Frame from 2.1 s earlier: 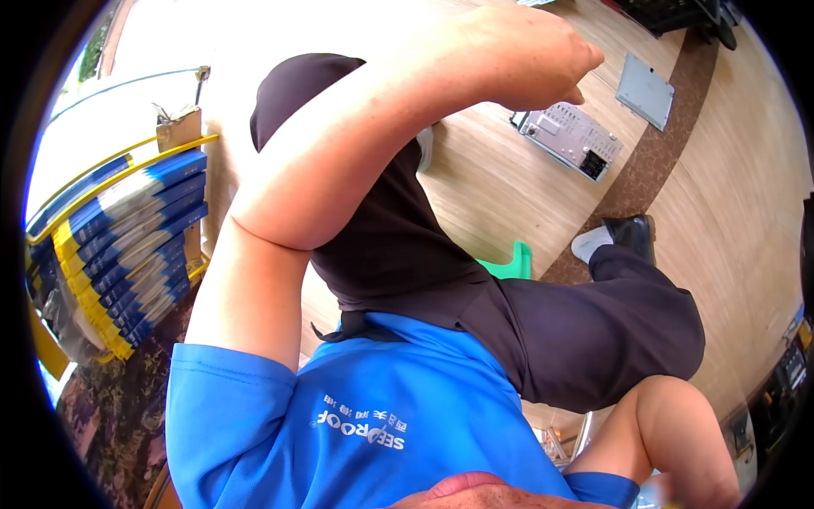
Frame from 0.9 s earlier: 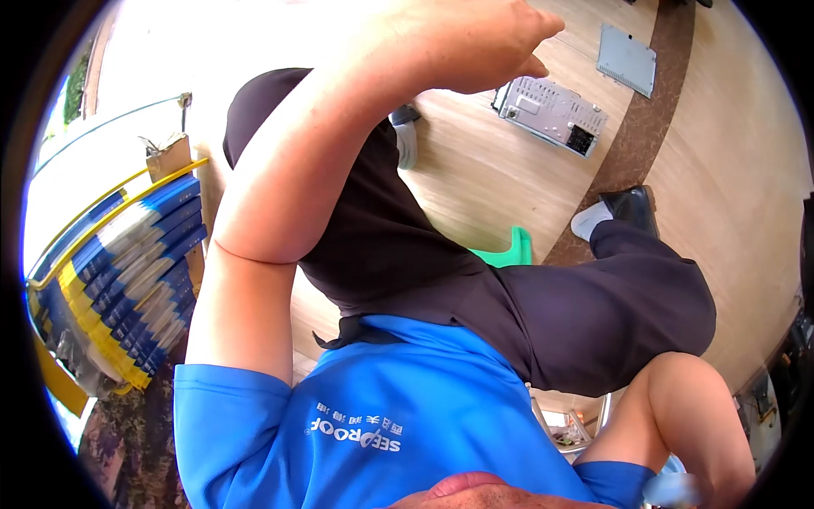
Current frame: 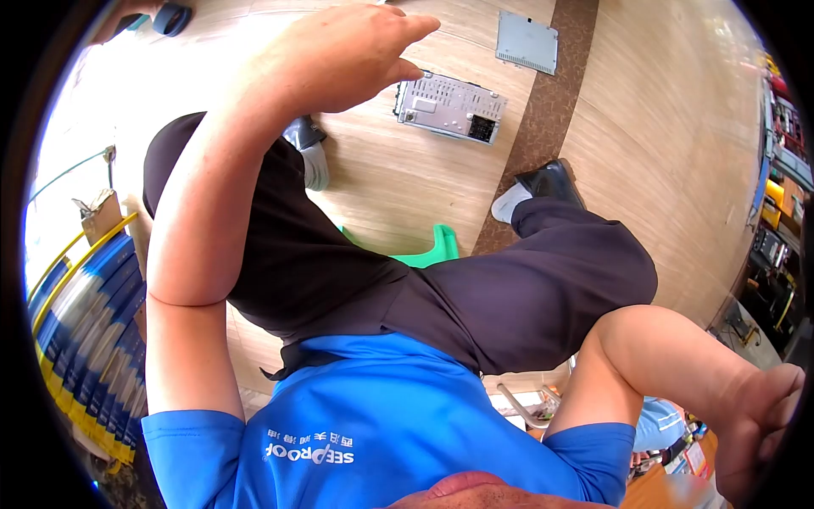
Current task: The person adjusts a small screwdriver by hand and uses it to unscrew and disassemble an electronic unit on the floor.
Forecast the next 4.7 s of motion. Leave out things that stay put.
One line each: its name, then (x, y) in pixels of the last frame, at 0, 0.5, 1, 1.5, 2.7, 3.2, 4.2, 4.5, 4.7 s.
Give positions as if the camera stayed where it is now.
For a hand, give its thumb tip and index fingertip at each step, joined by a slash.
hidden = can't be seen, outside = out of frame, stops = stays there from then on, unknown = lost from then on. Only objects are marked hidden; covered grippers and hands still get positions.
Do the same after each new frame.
small screwdriver with green and black handle: hidden hidden hidden hidden (752, 178) (724, 106) outside outside outside
left hand: (409, 64)/(429, 19) (414, 72)/(417, 36) (422, 73)/(429, 33) (426, 76)/(434, 31) (426, 78)/(422, 43) (454, 75)/(467, 34) (460, 195)/(458, 187) (445, 196)/(453, 181) (443, 199)/(456, 178)

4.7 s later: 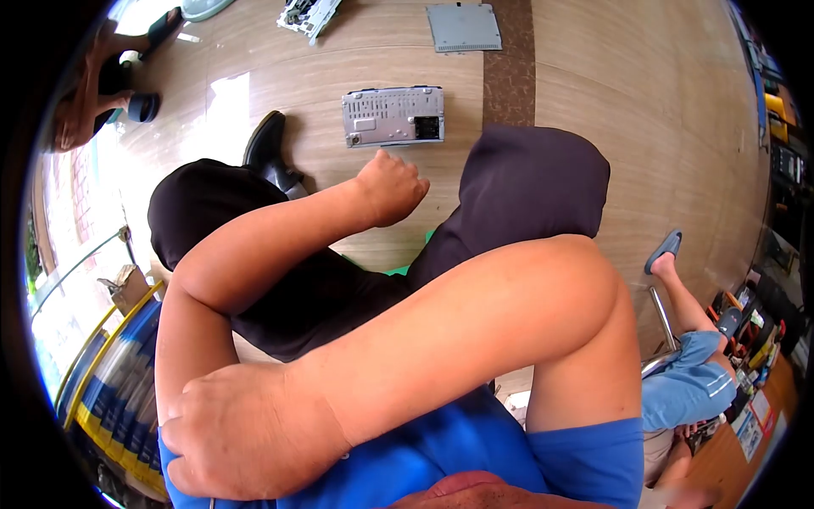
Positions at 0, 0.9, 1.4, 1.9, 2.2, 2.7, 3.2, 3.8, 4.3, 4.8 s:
small screwdriver with green and black handle: (212, 503) (208, 481) (208, 452) outside (508, 61) (473, 46) (470, 36) (445, 13) (388, 73) (351, 73)
left hand: (401, 208)/(409, 185) (407, 203)/(411, 182) (406, 190)/(408, 181) (412, 219)/(415, 195) (400, 227)/(410, 196) (377, 193)/(391, 166) (371, 184)/(386, 163) (346, 137)/(356, 112) (316, 81)/(338, 87) (343, 74)/(344, 96)
right hand: (217, 481)/(208, 461) (214, 459)/(204, 448) (216, 429)/(208, 413) (410, 8)/(416, 9) (491, 68)/(496, 69) (467, 47)/(473, 47) (463, 42)/(469, 43) (428, 19)/(433, 21) (354, 95)/(353, 90) (356, 86)/(350, 74)

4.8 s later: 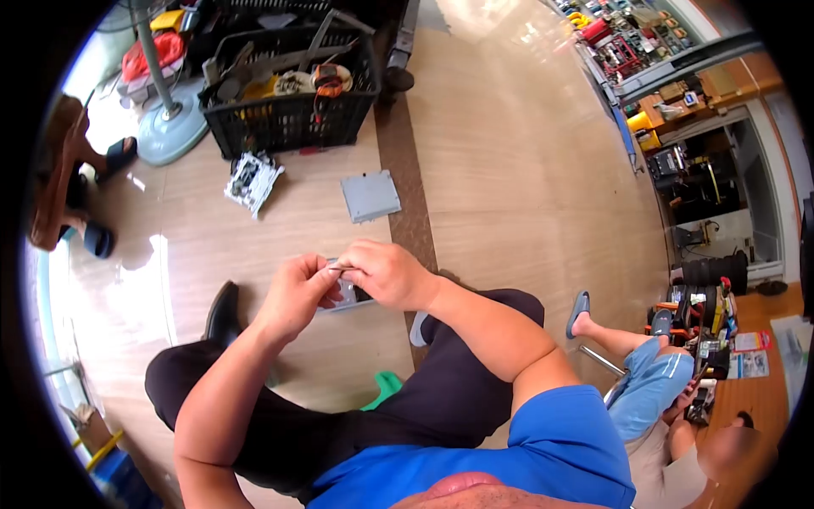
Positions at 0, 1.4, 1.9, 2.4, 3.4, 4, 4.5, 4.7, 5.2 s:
small screwdriver with green and black handle: (343, 267) (380, 255) (372, 261) (381, 238) (370, 256) (384, 251) (382, 262) (379, 261) (370, 259)
left hand: (335, 267)/(336, 281) (350, 255)/(356, 266) (347, 268)/(350, 272) (336, 341)/(338, 327) (317, 338)/(319, 327) (315, 341)/(318, 330) stops
right hand: (347, 275)/(344, 269) (364, 260)/(368, 255) (359, 263)/(360, 257) (376, 247)/(381, 244) (371, 263)/(376, 259) (371, 263)/(377, 266) (371, 263)/(374, 273) (373, 262)/(374, 273) (371, 265)/(373, 261)

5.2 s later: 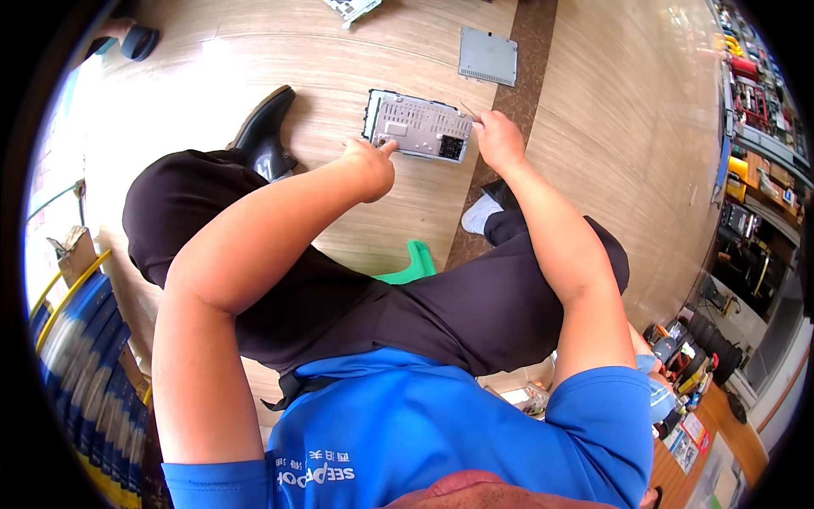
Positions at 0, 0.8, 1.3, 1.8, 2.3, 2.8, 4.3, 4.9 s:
small screwdriver with green and black handle: (476, 117) (488, 115) (489, 116) (491, 117) (569, 131) (502, 132) (493, 125) (491, 123)
right hand: (475, 124)/(478, 121) (473, 119)/(477, 122) (472, 121)/(470, 133) (483, 122)/(482, 119) (561, 140)/(566, 128) (501, 135)/(502, 129) (491, 126)/(497, 126) (490, 124)/(496, 124)

